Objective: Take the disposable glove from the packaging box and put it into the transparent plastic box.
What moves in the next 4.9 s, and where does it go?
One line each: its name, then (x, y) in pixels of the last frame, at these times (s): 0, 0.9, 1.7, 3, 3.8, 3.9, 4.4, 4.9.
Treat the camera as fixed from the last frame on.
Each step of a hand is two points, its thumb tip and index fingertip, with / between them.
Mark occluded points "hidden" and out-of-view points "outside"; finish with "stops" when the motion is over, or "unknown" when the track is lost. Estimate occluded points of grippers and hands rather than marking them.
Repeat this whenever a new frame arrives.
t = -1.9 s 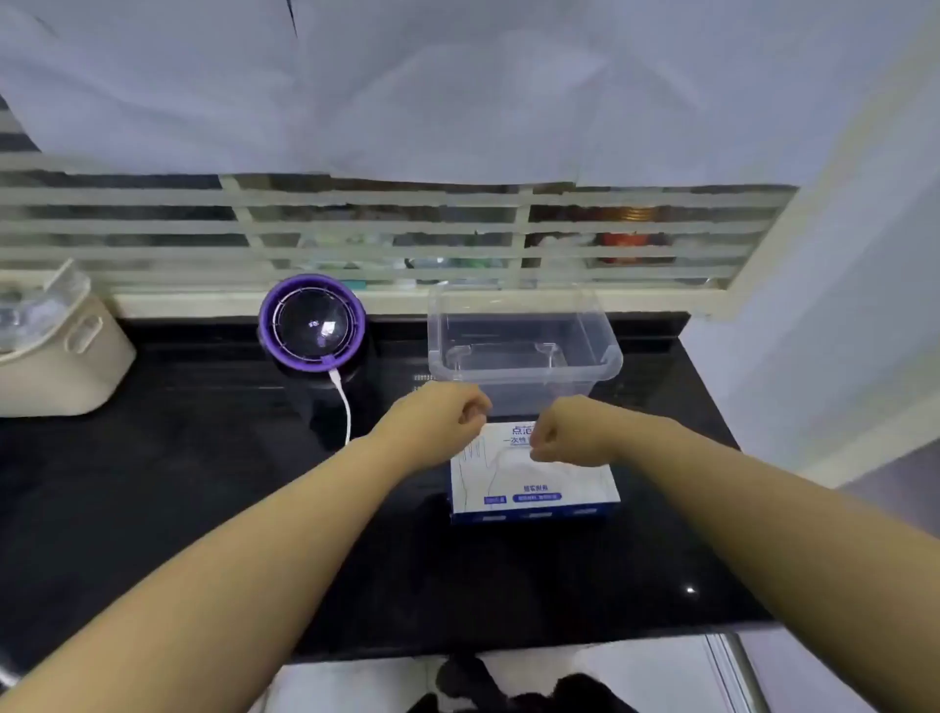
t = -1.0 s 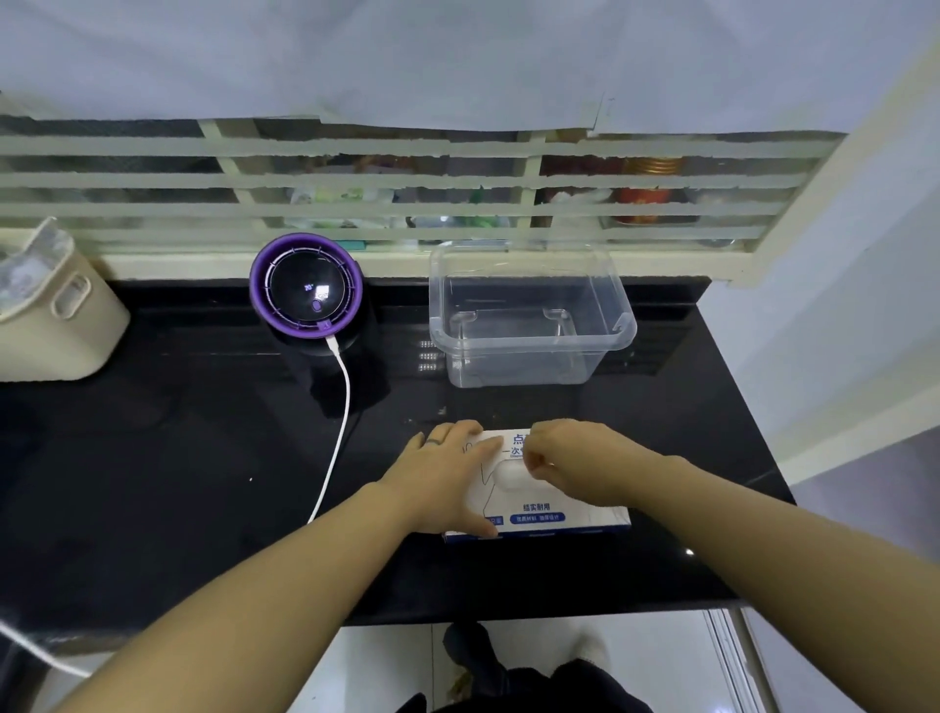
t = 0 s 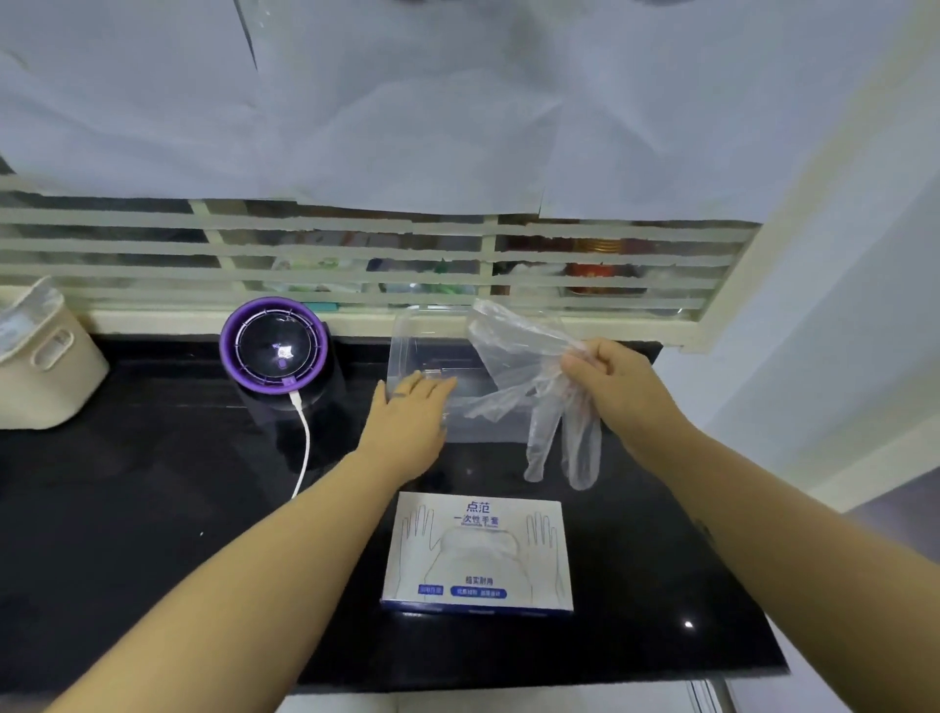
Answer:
transparent plastic box: (482, 373) (482, 373) (482, 373) (482, 373) (482, 373) (482, 373) (470, 422) (466, 424)
clear disposable glove: (540, 390) (499, 370) (469, 341) (481, 422) (465, 433) stops
left hand: (440, 421)/(452, 370) (497, 353)/(467, 386) (416, 299)/(420, 277) (417, 417)/(440, 392) (426, 470)/(437, 440) (418, 466)/(436, 425) (447, 485)/(453, 458) (407, 471)/(445, 429)
right hand: (563, 354)/(562, 369) (522, 326)/(501, 330) (573, 322)/(559, 352) (498, 464)/(486, 419) (501, 474)/(474, 440) (506, 473)/(477, 438) (484, 480)/(468, 477) (496, 456)/(502, 439)

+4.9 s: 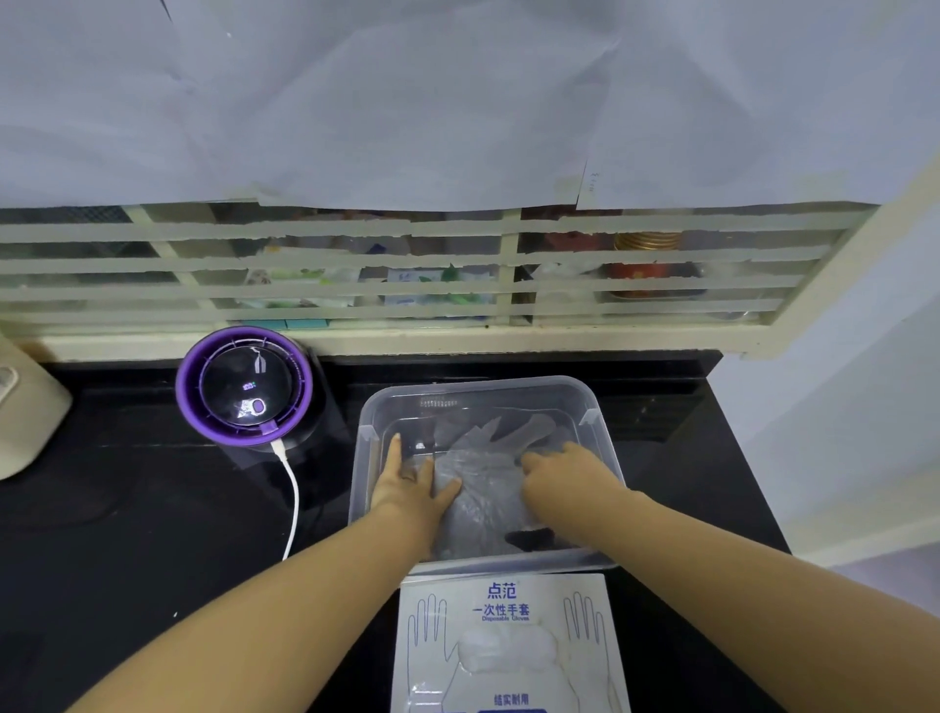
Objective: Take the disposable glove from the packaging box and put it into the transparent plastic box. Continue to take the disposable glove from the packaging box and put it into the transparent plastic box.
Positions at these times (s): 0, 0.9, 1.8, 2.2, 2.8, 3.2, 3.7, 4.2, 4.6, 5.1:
white and blue glove packaging box: (508, 651) (508, 651) (510, 677) (506, 678) (504, 676) (510, 673) (507, 680) stops
clear disposable glove: (485, 482) (479, 522) stops
clear disposable glove: hidden hidden hidden hidden (482, 677) (495, 687) (514, 567) (453, 465) (444, 404) (547, 388)
left hand: (416, 528)/(460, 469) (462, 562)/(480, 552) outside/(499, 624) outside/(494, 614) outside/(485, 593) outside/(481, 591) outside/(496, 562) (487, 461)/(484, 464) (423, 364)/(381, 425) (351, 377)/(334, 352)
right hand: (525, 515)/(530, 487) (508, 602)/(497, 598) (489, 676)/(486, 648) (502, 688)/(487, 648) (485, 667)/(486, 650) (490, 624)/(499, 631) (514, 526)/(502, 516) (477, 488)/(511, 486) (557, 375)/(542, 378) (611, 346)/(603, 277)

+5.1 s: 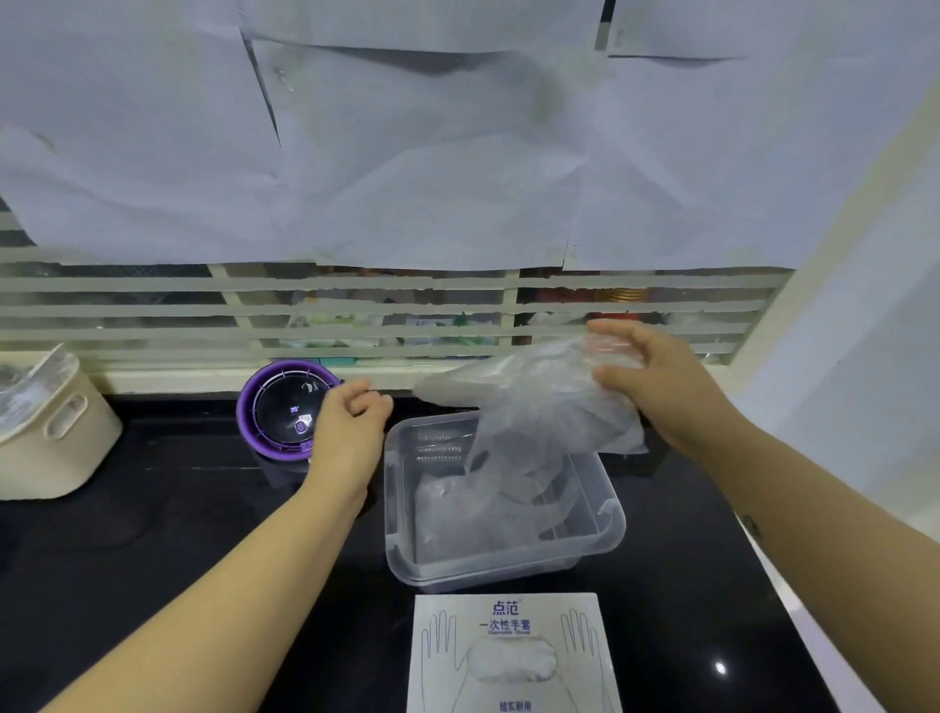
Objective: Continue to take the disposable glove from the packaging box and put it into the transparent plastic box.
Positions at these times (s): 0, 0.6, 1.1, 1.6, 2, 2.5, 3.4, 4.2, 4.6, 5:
clear disposable glove: (543, 400) (514, 463) (477, 462) (482, 498) (489, 500) (478, 512) stops
clear disposable glove: hidden hidden hidden hidden hidden hidden hidden (484, 660) (513, 624) (519, 522)
left hand: (388, 395)/(373, 376) (470, 374)/(491, 364) (459, 460)/(476, 455) (449, 489)/(467, 467) (434, 537)/(456, 487) (466, 536)/(476, 534) outside/(489, 589) (474, 712)/(488, 586) (475, 712)/(483, 585) (477, 630)/(483, 564)
right hand: (590, 366)/(582, 317) (493, 381)/(486, 306) (493, 517)/(465, 456) (501, 550)/(471, 493) (514, 551)/(495, 497) (509, 618)/(500, 613) (490, 649)/(485, 640) (490, 658)/(496, 647) (509, 571)/(524, 564) (510, 475)/(514, 471)

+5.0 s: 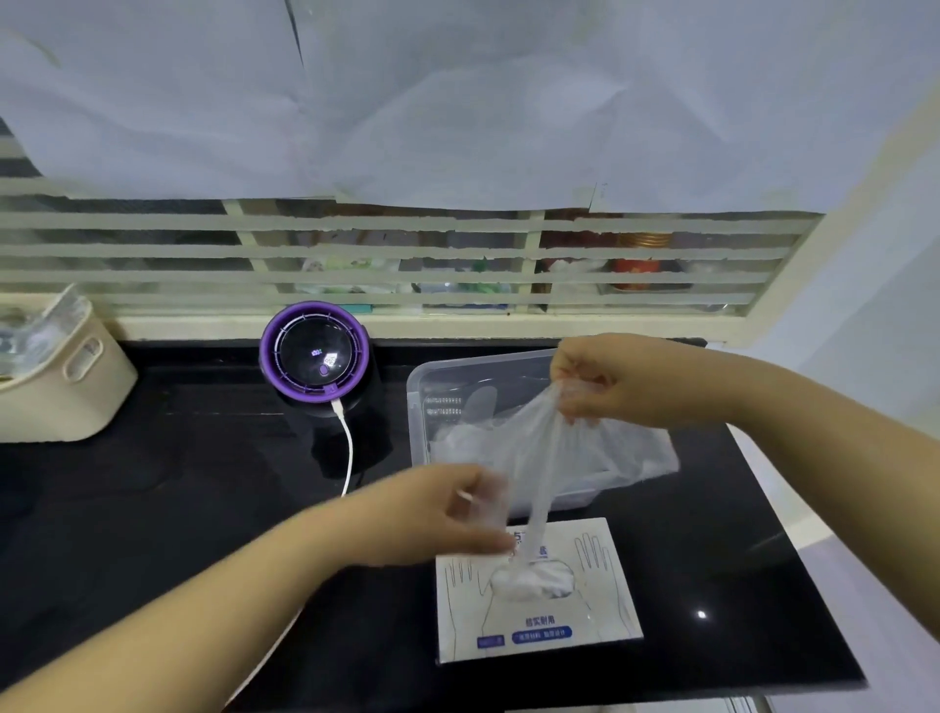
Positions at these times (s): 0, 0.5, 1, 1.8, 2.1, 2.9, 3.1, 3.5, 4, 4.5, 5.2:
white and blue glove packaging box: (535, 588) (535, 588) (535, 588) (535, 588) (535, 588) (535, 588) (535, 588) (535, 588) (535, 588) (535, 588) (553, 621)
clear disposable glove: (558, 448) (534, 331) (483, 306) (527, 367) (516, 434) (507, 444) (509, 443) (500, 445) (500, 445) (509, 441) (509, 441)
left hand: (519, 547)/(518, 492) (604, 454)/(565, 290) (469, 274)/(493, 275) (471, 366)/(486, 369) (454, 401)/(433, 329) (469, 444)/(479, 426) (448, 439)/(453, 433) (447, 432)/(466, 414) (445, 438)/(455, 416) (485, 426)/(497, 405) (496, 601)/(540, 579)
right hand: (549, 404)/(553, 400) (546, 297)/(552, 279) (566, 227)/(575, 185) (539, 265)/(520, 268) (515, 366)/(500, 371) (529, 456)/(507, 432) (558, 439)/(540, 436) (531, 477)/(530, 452) (533, 455)/(544, 432) (527, 411)/(524, 422) (555, 628)/(560, 629)

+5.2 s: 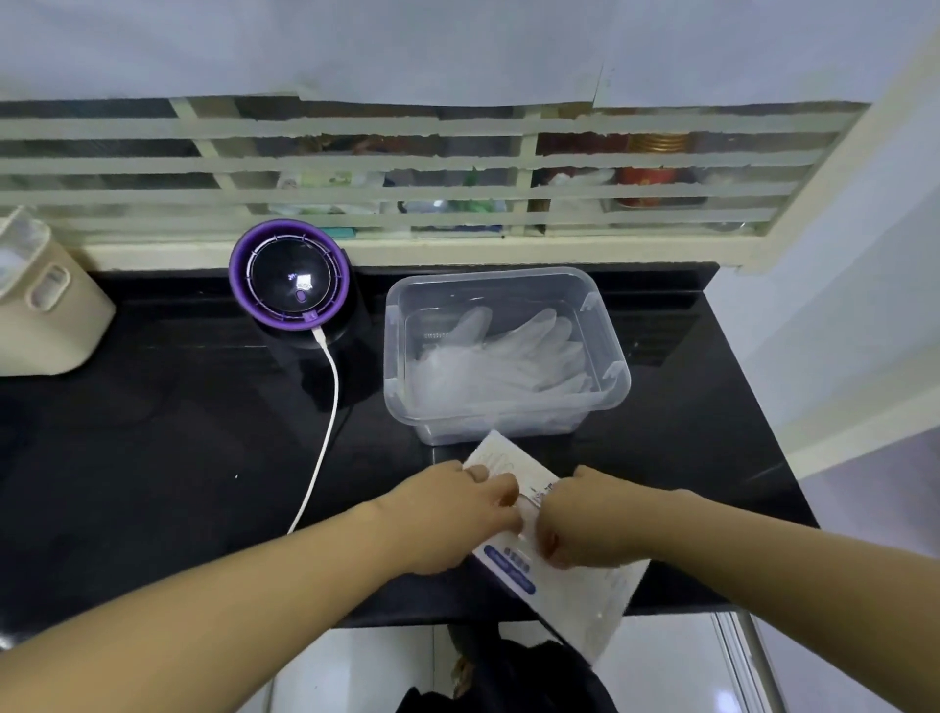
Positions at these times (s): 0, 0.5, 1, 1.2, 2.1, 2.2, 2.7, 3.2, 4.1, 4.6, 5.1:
white and blue glove packaging box: (540, 544) (510, 540) (508, 522) (515, 525) stops
clear disposable glove: hidden hidden hidden hidden hidden (500, 523) (517, 509) (530, 328) (509, 329) (494, 354) (501, 358)
left hand: (483, 526)/(528, 505) (515, 527)/(516, 488) (482, 588)/(502, 475) (478, 583)/(505, 469) (476, 587)/(499, 461) (477, 586)/(496, 460) (474, 589)/(492, 466) (523, 388)/(502, 338) (471, 321)/(478, 324) (467, 344)/(489, 337) (445, 385)/(445, 382)
right hand: (542, 551)/(548, 552) (523, 536)/(502, 496) (515, 501)/(501, 493) (516, 497)/(494, 485) (496, 493)/(496, 480) (496, 503)/(495, 489) (510, 462)/(515, 463) (545, 285)/(544, 303) (511, 344)/(492, 327) (495, 405)/(470, 383) (519, 360)/(506, 358)

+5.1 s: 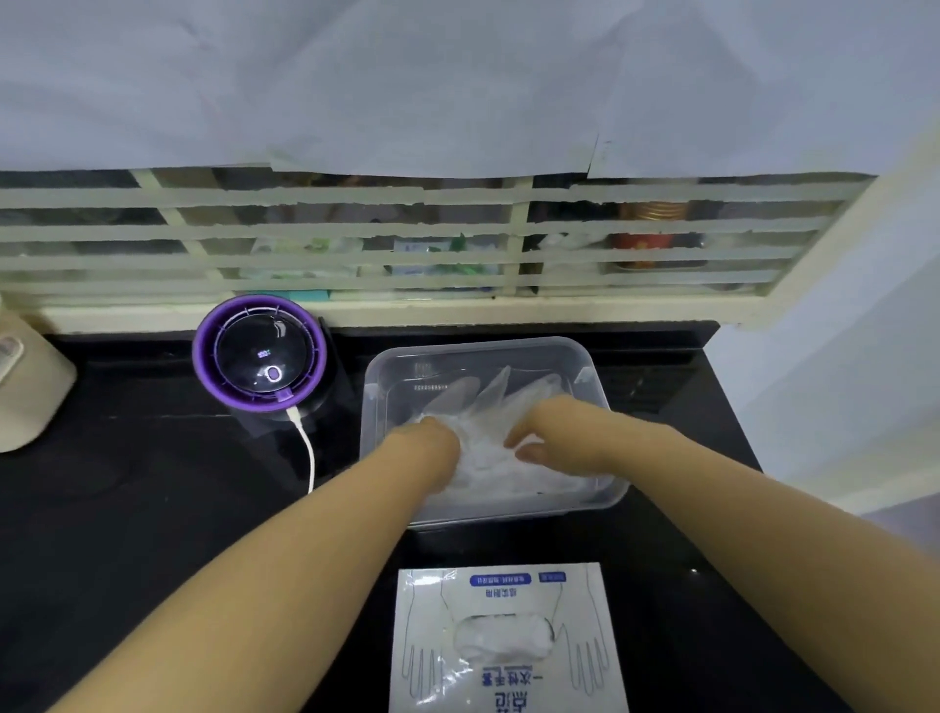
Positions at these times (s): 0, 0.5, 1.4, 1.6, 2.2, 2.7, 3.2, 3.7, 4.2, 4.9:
white and blue glove packaging box: (505, 644) (505, 644) (508, 658) (508, 658) (498, 621) (495, 621) (494, 628) stops
clear disposable glove: hidden hidden hidden hidden (474, 625) (451, 622) (469, 471) (458, 474) (438, 392) (472, 415)
left hand: (431, 467)/(432, 459) (485, 618)/(501, 584) (465, 711)/(476, 574) outside/(479, 565) (457, 696)/(462, 537) (446, 701)/(455, 540) outside/(455, 553) (441, 411)/(471, 424) (356, 294)/(387, 319) (388, 406)/(385, 393)
right hand: (512, 447)/(497, 439) (504, 644)/(486, 608) (500, 646)/(489, 632) (492, 663)/(479, 606) (492, 638)/(498, 623) (460, 618)/(473, 619) (508, 398)/(485, 402) (446, 387)/(441, 386) (525, 339)/(517, 365) (536, 380)/(525, 369)

